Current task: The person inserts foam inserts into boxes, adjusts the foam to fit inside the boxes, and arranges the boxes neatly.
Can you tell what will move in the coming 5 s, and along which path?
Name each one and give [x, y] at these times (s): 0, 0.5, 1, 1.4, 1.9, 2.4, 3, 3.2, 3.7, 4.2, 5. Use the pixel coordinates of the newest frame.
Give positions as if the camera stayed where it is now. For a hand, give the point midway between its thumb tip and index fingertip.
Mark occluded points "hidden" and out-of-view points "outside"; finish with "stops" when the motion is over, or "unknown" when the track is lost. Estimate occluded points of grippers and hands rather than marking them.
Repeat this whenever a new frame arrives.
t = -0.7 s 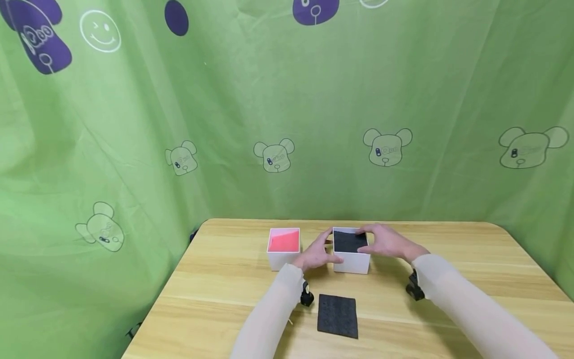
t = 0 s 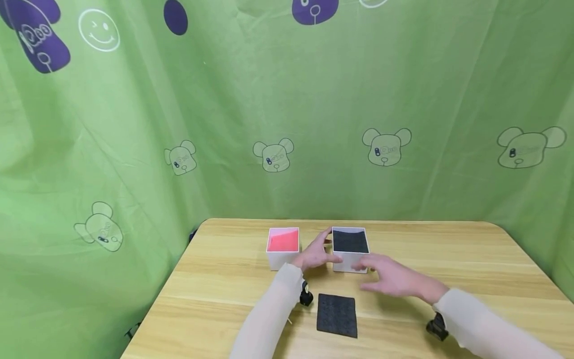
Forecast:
black square foam insert: [336, 315] [336, 315] [337, 314] [337, 315] [342, 315] [347, 311] [358, 278] [361, 264] [360, 243] [356, 240] [350, 240]
right hand: [369, 276] [359, 309] [349, 314] [346, 313] [352, 311] [360, 306] [371, 275] [374, 262] [373, 242] [369, 239] [361, 239]

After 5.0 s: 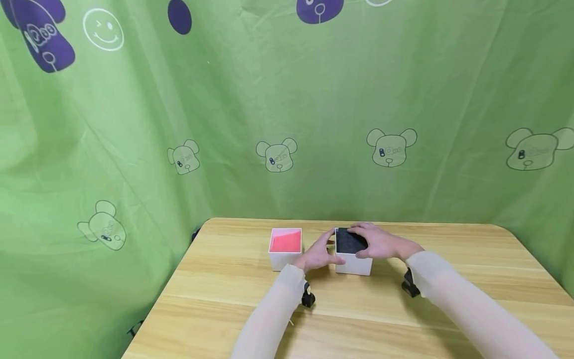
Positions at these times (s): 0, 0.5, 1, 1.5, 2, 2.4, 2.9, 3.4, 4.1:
right hand: [364, 241] [360, 239] [358, 238] [356, 237] [355, 237] [352, 238] [354, 238] [359, 238] [371, 238]

